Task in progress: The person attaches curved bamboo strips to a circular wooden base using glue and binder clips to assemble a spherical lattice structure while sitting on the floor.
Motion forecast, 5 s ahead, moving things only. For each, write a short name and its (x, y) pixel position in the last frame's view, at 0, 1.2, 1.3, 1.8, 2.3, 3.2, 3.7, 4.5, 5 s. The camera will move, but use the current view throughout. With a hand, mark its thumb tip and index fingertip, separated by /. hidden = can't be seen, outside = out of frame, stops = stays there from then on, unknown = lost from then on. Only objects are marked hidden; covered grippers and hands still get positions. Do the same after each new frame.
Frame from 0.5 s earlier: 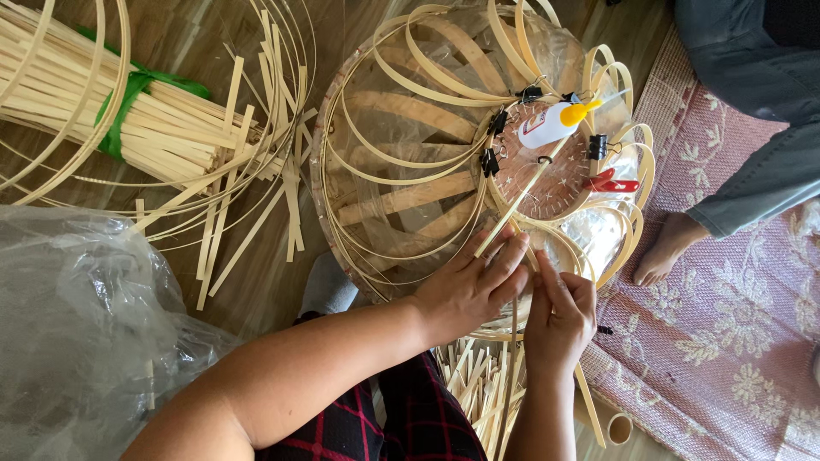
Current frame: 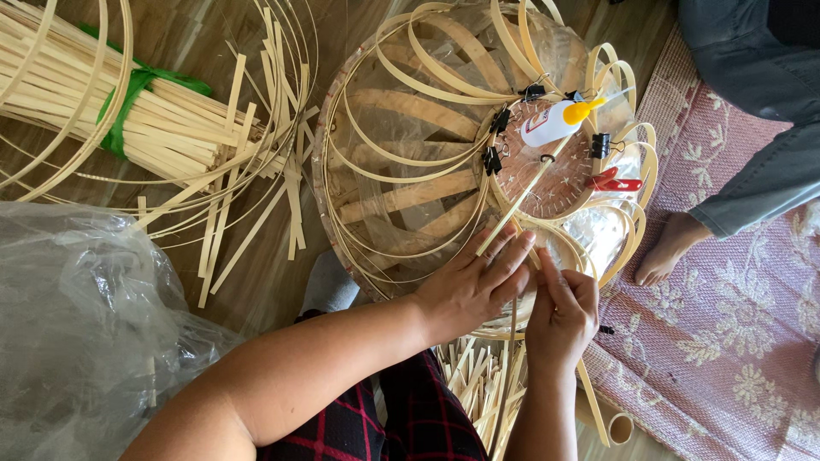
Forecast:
left hand: (501, 289)/(523, 260) (501, 290)/(523, 260) (504, 289)/(523, 261) (505, 310)/(534, 266) (494, 297)/(530, 258) (502, 294)/(525, 264) (502, 295)/(522, 263) (507, 310)/(524, 272) (511, 304)/(531, 267)
right hand: (541, 276)/(546, 253) (545, 277)/(548, 252) (547, 279)/(548, 253) (504, 263)/(548, 228) (498, 238)/(532, 196) (543, 268)/(547, 256) (550, 265)/(550, 253) (546, 152)/(588, 132) (564, 139)/(599, 127)

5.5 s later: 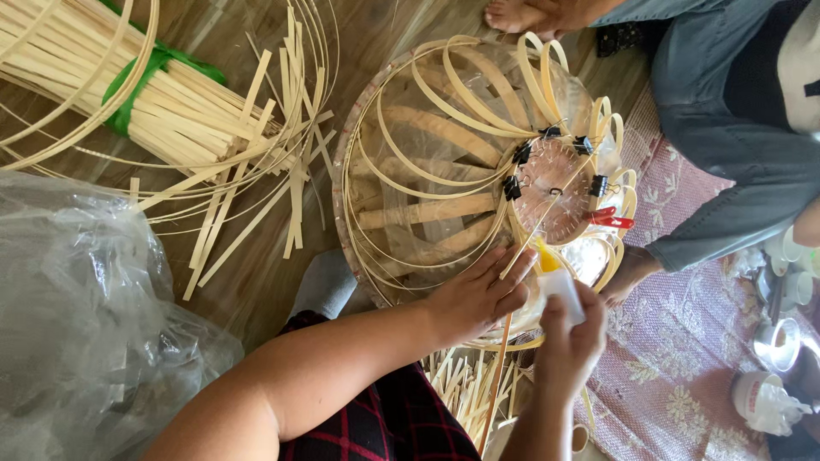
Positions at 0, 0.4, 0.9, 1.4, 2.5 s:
white glue bottle with yellow nozzle: (557, 282) (541, 288) (541, 283) (553, 288) (622, 190)
right hand: (559, 294)/(570, 285) (532, 292)/(558, 281) (534, 289)/(560, 280) (545, 288)/(571, 280) (583, 215)/(611, 200)

